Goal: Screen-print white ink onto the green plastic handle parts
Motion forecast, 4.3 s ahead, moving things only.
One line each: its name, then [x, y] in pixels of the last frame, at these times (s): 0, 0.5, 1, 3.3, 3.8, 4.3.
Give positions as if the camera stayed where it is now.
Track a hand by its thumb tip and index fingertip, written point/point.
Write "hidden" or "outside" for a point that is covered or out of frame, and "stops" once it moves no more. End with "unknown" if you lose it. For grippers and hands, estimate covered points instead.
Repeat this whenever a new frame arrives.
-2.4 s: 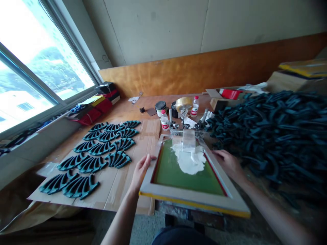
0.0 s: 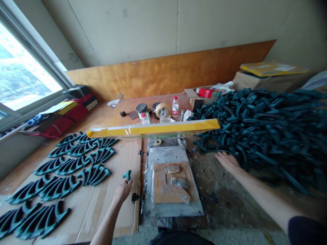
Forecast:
hinged screen-printing frame with green mesh: [156, 131] [156, 131] [164, 185] [176, 130] [172, 127] [168, 179]
green plastic handle: [127, 176] [123, 184] stops
green plastic handle: hidden [179, 172] hidden hidden [101, 201] [101, 201]
left hand: [135, 180]/[134, 184] [120, 147]/[130, 151] [131, 179]/[135, 174] unknown
right hand: [220, 158]/[214, 157] [186, 170]/[182, 168] [188, 157]/[184, 152] unknown

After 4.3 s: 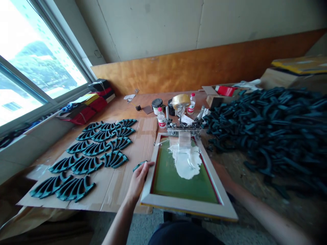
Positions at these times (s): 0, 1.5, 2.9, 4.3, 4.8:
hinged screen-printing frame with green mesh: [183, 171] [190, 142] [184, 123] [184, 166] [182, 172]
ink-covered squeegee: [184, 140] [184, 140] [184, 140] [184, 140] [184, 161]
left hand: [148, 162]/[153, 161] [141, 133]/[149, 136] [141, 165]/[139, 167] [147, 154]/[152, 158] [157, 173]/[155, 165]
right hand: [202, 164]/[201, 162] [201, 148]/[203, 150] [224, 150]/[215, 143] [207, 156]/[203, 156] [189, 164]/[186, 166]

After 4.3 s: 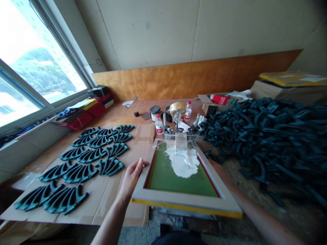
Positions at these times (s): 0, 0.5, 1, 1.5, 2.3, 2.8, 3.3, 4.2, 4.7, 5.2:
hinged screen-printing frame with green mesh: [181, 173] [180, 180] [180, 180] [184, 157] [188, 129] [188, 129] [182, 175] [179, 179] [180, 178] hidden
ink-covered squeegee: [181, 142] [178, 167] [184, 188] [179, 140] [179, 140] [179, 140] [179, 140] [185, 185] [183, 178] [182, 129]
green plastic handle: hidden hidden hidden hidden [117, 191] [124, 188] [124, 188] [124, 188] [124, 188] hidden
green plastic handle: hidden hidden hidden hidden [210, 154] [186, 171] hidden hidden hidden [187, 177]
left hand: [144, 160]/[149, 165] [154, 181]/[152, 173] [153, 181]/[151, 173] [140, 148]/[148, 151] [126, 183]/[132, 197] [136, 162]/[138, 169] [143, 161]/[150, 162] [153, 179]/[153, 175] [154, 178]/[153, 175] unknown
right hand: [203, 162]/[199, 162] [186, 171]/[183, 173] [187, 185]/[184, 186] [200, 143]/[200, 144] [212, 155]/[210, 151] [197, 172]/[189, 166] unknown

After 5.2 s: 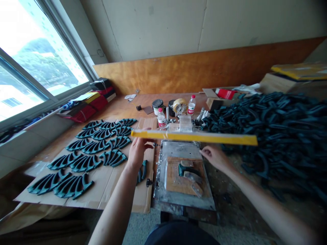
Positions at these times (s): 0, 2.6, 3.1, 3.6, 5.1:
hinged screen-printing frame with green mesh: hidden [195, 124] [195, 124] [184, 170] [188, 143]
green plastic handle: [144, 168] [113, 176] stops
green plastic handle: [140, 174] [110, 175] stops
green plastic handle: [188, 170] [94, 175] stops
green plastic handle: hidden [202, 153] [181, 168] hidden [147, 157]
right hand: [200, 150]/[203, 151] [212, 157]/[212, 156] [189, 170]/[182, 168] [205, 153]/[201, 153] [200, 150]/[203, 153]

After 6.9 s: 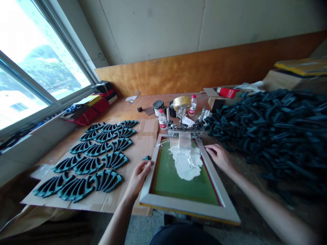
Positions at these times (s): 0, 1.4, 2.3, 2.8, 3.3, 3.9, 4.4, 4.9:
hinged screen-printing frame with green mesh: [184, 174] [189, 140] [188, 125] [188, 125] [186, 169] [181, 173] [182, 173] [190, 145]
ink-covered squeegee: [184, 141] [184, 141] [184, 141] [184, 141] [184, 141] [186, 173] [186, 175] [184, 128]
green plastic handle: hidden [190, 172] [162, 167] [142, 164] stops
green plastic handle: hidden hidden [237, 154] [189, 169] hidden hidden hidden [190, 171]
left hand: [150, 161]/[153, 161] [143, 133]/[150, 137] unknown
right hand: [204, 152]/[198, 148] [203, 148]/[205, 148] [242, 154]/[236, 151] [194, 167]/[189, 166] [202, 160]/[199, 159] [192, 172]/[188, 176] [189, 176]/[185, 175] [202, 148]/[207, 152]

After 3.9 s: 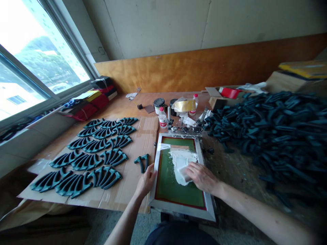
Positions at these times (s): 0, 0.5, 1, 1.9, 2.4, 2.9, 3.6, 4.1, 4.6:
hinged screen-printing frame with green mesh: [180, 173] [181, 173] [190, 145] [194, 125] [194, 125] [183, 174] [181, 172] [181, 174] [192, 124]
ink-covered squeegee: [186, 173] [186, 176] [186, 127] [186, 127] [186, 127] [186, 127] [187, 174] [186, 146] hidden
green plastic handle: hidden hidden [190, 171] [130, 167] [136, 167] [136, 167] [136, 167] [136, 167] hidden
left hand: [155, 171]/[154, 165] [155, 170]/[154, 165] [143, 132]/[151, 135] [134, 163]/[138, 171] [144, 135]/[149, 140] [153, 166]/[154, 162] [156, 172]/[154, 165] [154, 168]/[151, 160] [145, 128]/[152, 130]
right hand: [191, 173]/[188, 176] [188, 177]/[184, 176] [203, 148]/[207, 153] unknown

